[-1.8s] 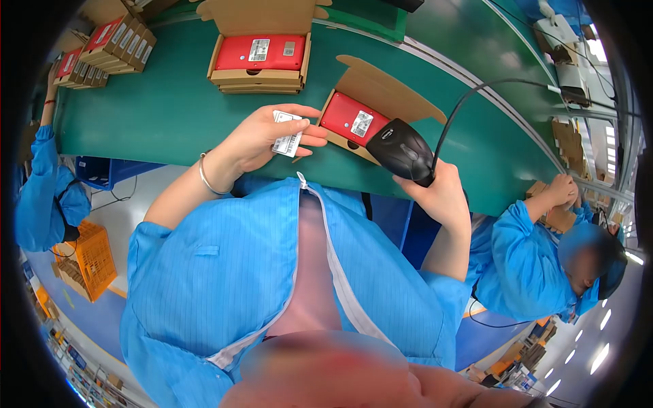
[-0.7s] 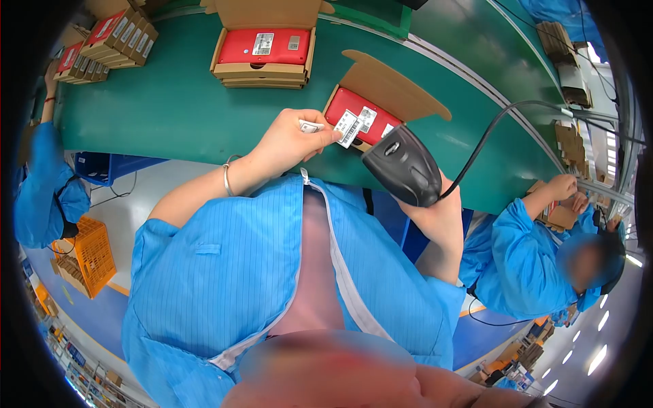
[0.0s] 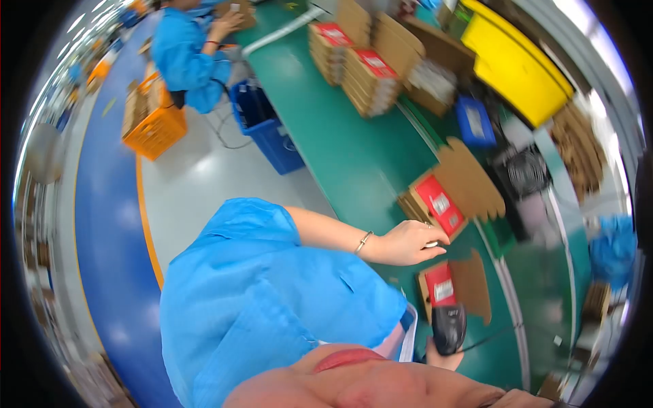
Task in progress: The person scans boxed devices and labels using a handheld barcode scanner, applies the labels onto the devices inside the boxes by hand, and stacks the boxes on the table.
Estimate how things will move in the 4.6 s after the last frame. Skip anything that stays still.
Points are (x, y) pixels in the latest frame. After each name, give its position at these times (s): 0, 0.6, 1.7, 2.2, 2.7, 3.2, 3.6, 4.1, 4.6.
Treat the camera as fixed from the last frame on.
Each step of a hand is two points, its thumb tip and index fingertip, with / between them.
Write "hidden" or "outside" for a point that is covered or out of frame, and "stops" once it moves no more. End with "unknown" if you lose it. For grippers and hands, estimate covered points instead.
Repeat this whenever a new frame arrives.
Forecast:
black handheld barcode scanner: (449, 327) (431, 293) (449, 342) (468, 298) (467, 297) (448, 293) (457, 304) (447, 328) (450, 316)
bunch of white barcode labels: (433, 245) hidden (447, 246) (429, 243) (431, 251) (427, 265) (425, 276) (448, 246) (433, 209)
open cardboard box with red device: (439, 205) (440, 204) (449, 276) (453, 270) stops
white barcode label: hidden hidden hidden hidden hidden hidden (418, 299) (452, 265) (457, 262)
left hand: (441, 250)/(445, 240) (420, 182)/(417, 181) (450, 250)/(453, 244) (442, 249)/(445, 251) (439, 264)/(435, 261) (420, 308)/(420, 305) (423, 292)/(421, 292) (454, 260)/(452, 260) (443, 220)/(448, 212)
right hand: (428, 339)/(442, 329) (418, 309)/(432, 292) (428, 350)/(441, 344) (457, 316)/(468, 305) (457, 314)/(466, 304) (429, 309)/(446, 302) (439, 320)/(453, 314) (429, 344)/(442, 340) (434, 331)/(451, 322)

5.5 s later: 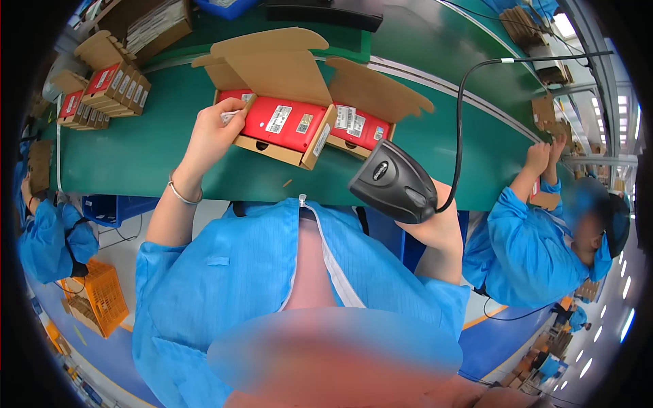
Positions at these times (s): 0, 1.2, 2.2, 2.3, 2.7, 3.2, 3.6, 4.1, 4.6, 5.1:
black handheld barcode scanner: (395, 184) (407, 138) (395, 142) (389, 154) (366, 174) (421, 140) (410, 122) (409, 123) (397, 120) (417, 151)
bunch of white barcode labels: (231, 115) (320, 124) (208, 109) (207, 111) (211, 121) (277, 87) (265, 103) (295, 116) (330, 146) (322, 104)
open cardboard box with red device: (285, 125) (345, 118) (345, 118) (345, 118) (345, 118) hidden hidden hidden hidden hidden
open cardboard box with red device: (233, 100) (233, 100) (248, 106) (248, 108) (256, 121) (352, 113) stops
white barcode label: hidden hidden hidden hidden hidden hidden hidden (308, 114) (372, 156) (357, 110)
left hand: (244, 111)/(246, 110) (338, 127)/(324, 134) (216, 102)/(213, 105) (216, 104)/(214, 107) (227, 116)/(230, 123) (298, 88)/(305, 79) (284, 95)/(294, 90) (319, 124)/(311, 129) (356, 158)/(354, 163) (342, 112)/(330, 110)
right hand: (388, 212)/(394, 173) (414, 166)/(416, 145) (395, 170)/(398, 151) (387, 187)/(390, 159) (363, 205)/(364, 159) (421, 174)/(424, 146) (419, 152)/(422, 135) (418, 156)/(423, 139) (391, 162)/(395, 134) (421, 185)/(422, 152)

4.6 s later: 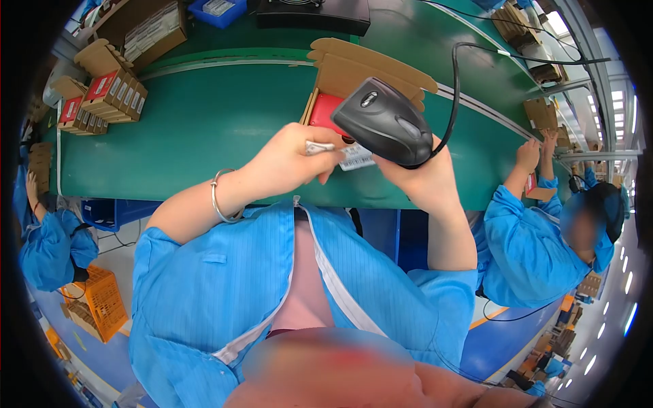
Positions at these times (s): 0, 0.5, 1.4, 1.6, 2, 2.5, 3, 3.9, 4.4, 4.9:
black handheld barcode scanner: (384, 121) (405, 151) (347, 201) (337, 187) (298, 148) (281, 149) (274, 153) (318, 172) (315, 173) (268, 150)
bunch of white barcode labels: (318, 148) (312, 108) (190, 122) (171, 126) (142, 134) hidden hidden (180, 138) (191, 139) (192, 154)
open cardboard box with red device: (329, 112) (329, 112) (447, 109) stops
open cardboard box with red device: (101, 87) (101, 87) (101, 87) (101, 87) (101, 87) (148, 63) (149, 62) (206, 140) (222, 138) (216, 146)
open cardboard box with red device: hidden hidden (64, 129) (64, 129) (64, 129) (116, 98) (133, 92) (153, 69) stops
stack of cardboard boxes with red devices: (123, 103) (123, 103) (123, 103) (123, 103) (123, 103) (164, 92) (167, 93) (174, 84) stops
white barcode label: (356, 156) (343, 113) (446, 104) stops
left hand: (344, 160)/(342, 165) (331, 116)/(320, 114) (404, 128)/(400, 100) (345, 111)/(349, 111) (147, 125)/(148, 115) (151, 116)/(145, 104) (136, 66)/(138, 73) (188, 138)/(191, 137) (200, 135)/(202, 143) (198, 144)/(212, 138)
right hand: (379, 163)/(382, 135) (410, 184)/(410, 152) (340, 233)/(338, 200) (332, 215)/(333, 189) (299, 169)/(306, 153) (283, 166)/(288, 147) (281, 170)/(284, 152) (317, 201)/(314, 168) (319, 200)/(317, 168) (279, 173)/(289, 156)

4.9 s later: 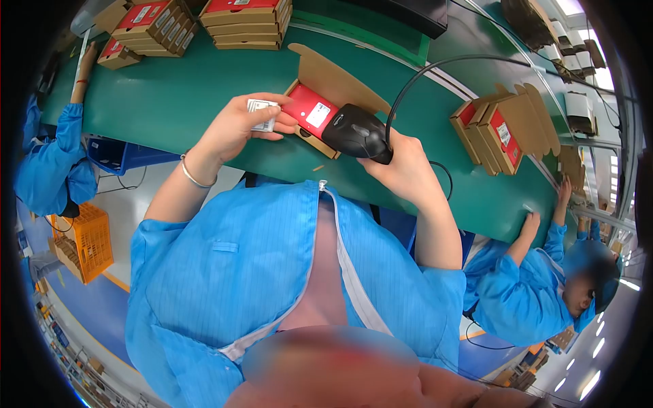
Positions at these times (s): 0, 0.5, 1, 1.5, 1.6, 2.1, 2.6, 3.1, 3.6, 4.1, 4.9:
black handheld barcode scanner: (357, 134) (373, 146) (358, 136) (363, 147) (365, 147) (372, 174) (382, 155) (381, 133) (382, 138) (375, 126) (389, 157)
bunch of white barcode labels: (262, 114) (304, 115) (187, 43) (190, 65) (191, 70) (196, 93) (281, 97) (266, 112) (304, 130) (299, 132) hidden
open cardboard box with red device: (243, 4) (243, 4) (243, 4) (246, 1) outside (251, 98) (327, 118) (316, 117) stops
white barcode label: hidden hidden hidden hidden hidden hidden hidden hidden hidden (334, 144) (328, 107)
left hand: (276, 105)/(289, 102) (322, 124)/(304, 120) (210, 32)/(205, 33) (210, 3)/(207, 8) (199, 2)/(197, 4) (211, 86)/(215, 92) (290, 95)/(289, 89) (270, 99)/(279, 87) (328, 145)/(328, 148) (323, 139)/(324, 146) (295, 105)/(284, 90)
right hand: (365, 160)/(377, 146) (375, 173)/(383, 152) (360, 161)/(372, 143) (364, 174)/(373, 154) (366, 176)/(373, 150) (360, 207)/(372, 156) (383, 187)/(389, 156) (386, 164)/(387, 144) (363, 168)/(370, 144) (368, 161)/(376, 127) (380, 183)/(390, 143)

